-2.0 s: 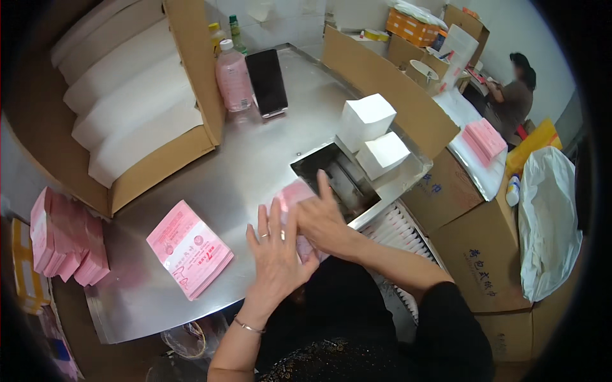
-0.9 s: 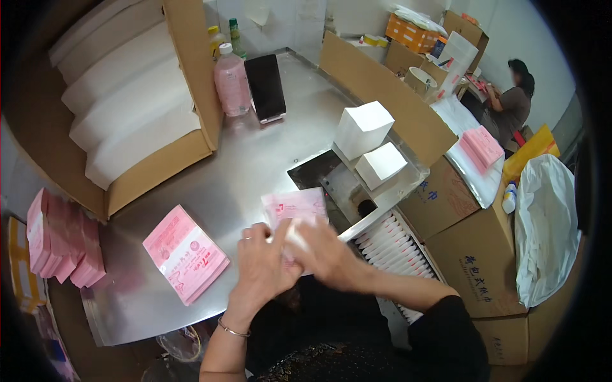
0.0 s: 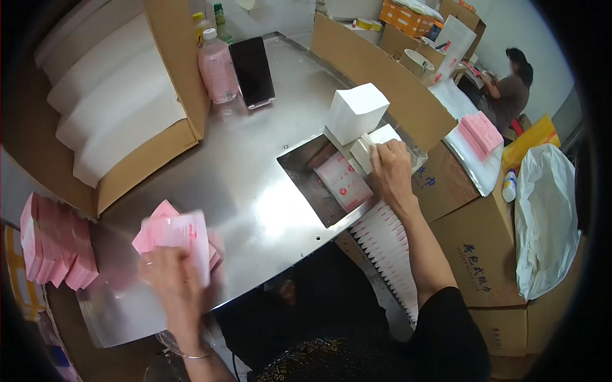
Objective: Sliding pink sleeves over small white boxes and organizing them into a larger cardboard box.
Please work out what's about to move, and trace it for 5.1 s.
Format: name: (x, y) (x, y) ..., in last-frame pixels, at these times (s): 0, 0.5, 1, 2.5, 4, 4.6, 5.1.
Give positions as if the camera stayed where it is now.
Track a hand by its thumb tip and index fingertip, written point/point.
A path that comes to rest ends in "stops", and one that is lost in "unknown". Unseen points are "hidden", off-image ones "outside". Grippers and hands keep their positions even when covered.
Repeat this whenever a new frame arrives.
pink plastic sleeve: (180, 244) (205, 246) (215, 252) (302, 225) (345, 182) hidden hidden
pink plastic sleeve: hidden hidden hidden (176, 247) (167, 240) (284, 225) (274, 206)
folded white tissues: (379, 141) (377, 142) (379, 142) (301, 247) hidden hidden hidden
folded white tissues: hidden hidden hidden hidden (380, 144) (376, 145) (331, 177)
left hand: (195, 264)/(194, 254) (212, 252)/(192, 229) (221, 251)/(216, 241) (307, 249)/(285, 230) (164, 260)/(163, 248) (289, 245)/(288, 238) (294, 243)/(270, 204)
right hand: (374, 155)/(376, 151) (381, 158)/(376, 140) (382, 156)/(377, 139) (373, 154)/(376, 157) (373, 153)/(377, 156) (378, 159)/(375, 149) (284, 228)/(281, 221)

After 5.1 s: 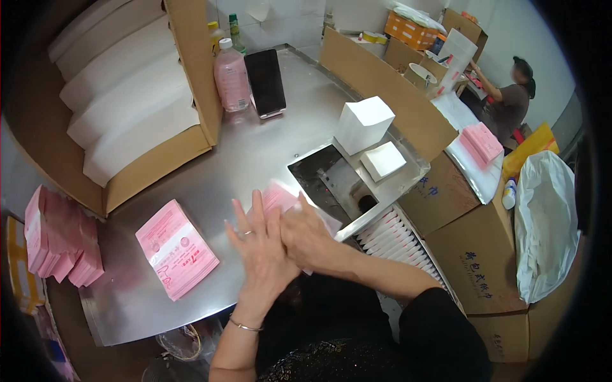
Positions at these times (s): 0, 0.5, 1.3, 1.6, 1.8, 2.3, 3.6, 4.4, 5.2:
pink plastic sleeve: (285, 212) (297, 217) (319, 190) (342, 189) (342, 189) hidden hidden hidden hidden
pink plastic sleeve: (176, 248) (176, 248) (176, 248) (176, 248) (180, 244) (275, 231) (291, 222) (295, 222) (296, 230)
folded white tissues: (338, 186) (282, 223) hidden hidden hidden hidden hidden hidden hidden
folded white tissues: hidden hidden hidden hidden (385, 162) (383, 160) (282, 228) (298, 247) (305, 251)
folded white tissues: hidden hidden hidden hidden hidden hidden hidden (367, 109) (320, 155)
left hand: (303, 248)/(280, 210) (311, 243)/(289, 222) (274, 266)/(273, 231) (195, 279)/(188, 272) (181, 271)/(174, 260) (288, 250)/(285, 240) (297, 249)/(280, 226) (295, 240)/(283, 225) (295, 251)/(284, 228)
right hand: (293, 234)/(290, 227) (375, 167)/(379, 168) (319, 192)/(319, 190) (357, 183)/(361, 176) (375, 172)/(381, 174) (380, 170)/(380, 168) (367, 181)/(378, 166) (360, 122)/(364, 119) (337, 182)/(327, 162)

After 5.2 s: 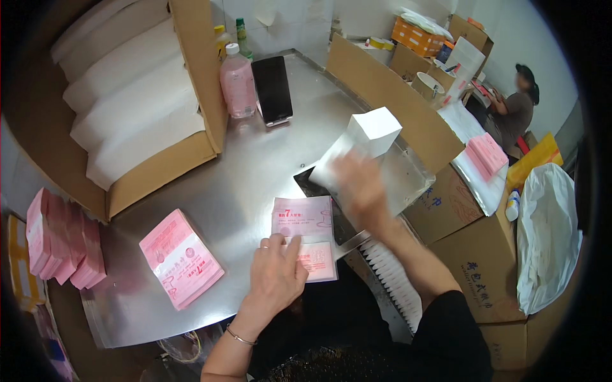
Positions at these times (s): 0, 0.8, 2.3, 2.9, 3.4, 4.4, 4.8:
pink plastic sleeve: (304, 239) (357, 199) hidden hidden hidden hidden hidden
pink plastic sleeve: (181, 258) (189, 282) (294, 215) (292, 235) (305, 243) (358, 205) hidden
pink plastic sleeve: hidden hidden (185, 256) (185, 256) (185, 256) (186, 253) (303, 237)
tall white tissue stack: (373, 134) (372, 135) (392, 160) stops
left hand: (302, 260)/(292, 237) (198, 289)/(192, 279) (309, 263)/(293, 224) (304, 257)/(282, 233) (300, 264)/(296, 242) (183, 282)/(179, 270) (296, 266)/(301, 251)
right hand: (347, 192)/(338, 172) (363, 152)/(371, 131) (302, 242)/(298, 231) (391, 157)/(394, 160) (369, 189)/(369, 173) (391, 158)/(396, 159) (392, 168)/(392, 152)

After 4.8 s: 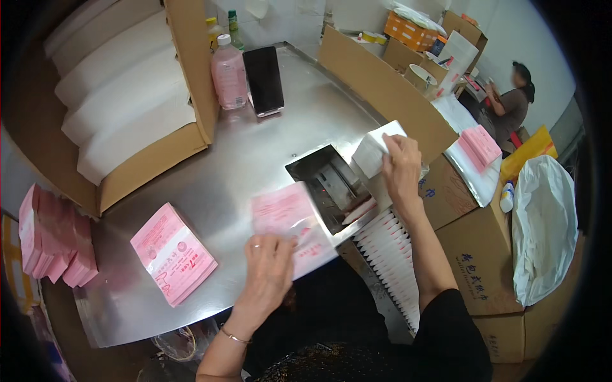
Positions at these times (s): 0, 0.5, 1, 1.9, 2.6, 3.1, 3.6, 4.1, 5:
pink plastic sleeve: (292, 229) (267, 219) (277, 224) (317, 189) (355, 202) hidden hidden hidden hidden
pink plastic sleeve: (173, 253) (173, 253) (173, 253) (173, 253) (266, 229) (281, 205) (270, 227) (285, 222) (347, 191)
pink plastic sleeve: hidden hidden hidden hidden (178, 253) (178, 253) (178, 253) (178, 253) (169, 239)
left hand: (286, 259)/(290, 243) (283, 253)/(267, 220) (295, 247)/(269, 225) (268, 279)/(272, 260) (265, 265)/(270, 246) (291, 250)/(271, 213) (272, 251)/(255, 226) (280, 265)/(275, 224) (189, 277)/(187, 266)
right hand: (380, 157)/(380, 141) (294, 241)/(287, 231) (380, 150)/(381, 150) (325, 195)/(323, 193) (383, 155)/(384, 148) (283, 235)/(277, 223) (359, 152)/(362, 156) (294, 264)/(285, 250) (375, 151)/(376, 148)

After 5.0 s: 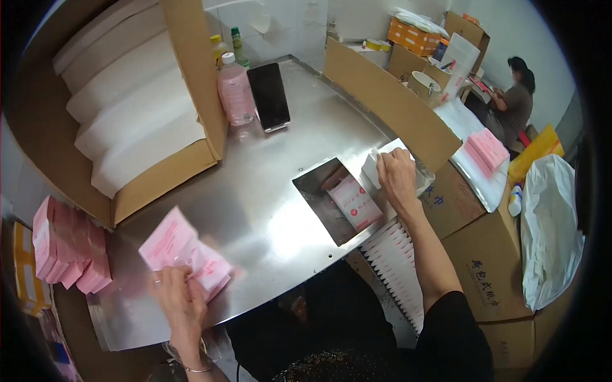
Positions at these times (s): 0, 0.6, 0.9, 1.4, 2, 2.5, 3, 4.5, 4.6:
pink plastic sleeve: (182, 250) (289, 218) (279, 238) (300, 244) (326, 197) (354, 199) hidden hidden hidden
pink plastic sleeve: hidden (187, 267) (187, 267) (187, 267) (187, 267) (185, 258) (288, 236) (297, 207) (301, 204)
left hand: (200, 286)/(199, 275) (304, 263)/(281, 226) (292, 264)/(275, 236) (299, 266)/(290, 247) (275, 292)/(279, 274) (197, 284)/(193, 276) (302, 273)/(284, 236) (305, 268)/(293, 227) (304, 270)/(293, 229)
right hand: (380, 162)/(381, 160) (296, 244)/(291, 230) (368, 184)/(371, 176) (383, 180)/(379, 160) (326, 207)/(329, 205) (380, 168)/(384, 170) (300, 265)/(292, 249) (296, 222)/(294, 207) (296, 213)/(294, 199)

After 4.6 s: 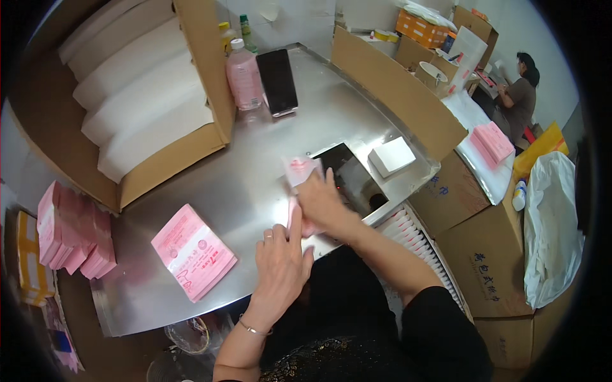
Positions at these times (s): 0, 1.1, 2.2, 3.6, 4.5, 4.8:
pink plastic sleeve: (193, 251) (307, 224) (299, 222) (355, 188) hidden hidden
pink plastic sleeve: hidden (191, 253) (191, 253) (189, 250) (291, 221) (285, 223)
left hand: (306, 253)/(294, 212) (305, 253)/(310, 235) (305, 239)/(288, 223) (183, 272)/(176, 254) (304, 255)/(285, 216) (298, 249)/(280, 224)
right hand: (298, 198)/(297, 184) (389, 160)/(388, 147) (386, 161)/(385, 150) (382, 164)/(387, 165) (298, 230)/(297, 218) (327, 202)/(323, 188)

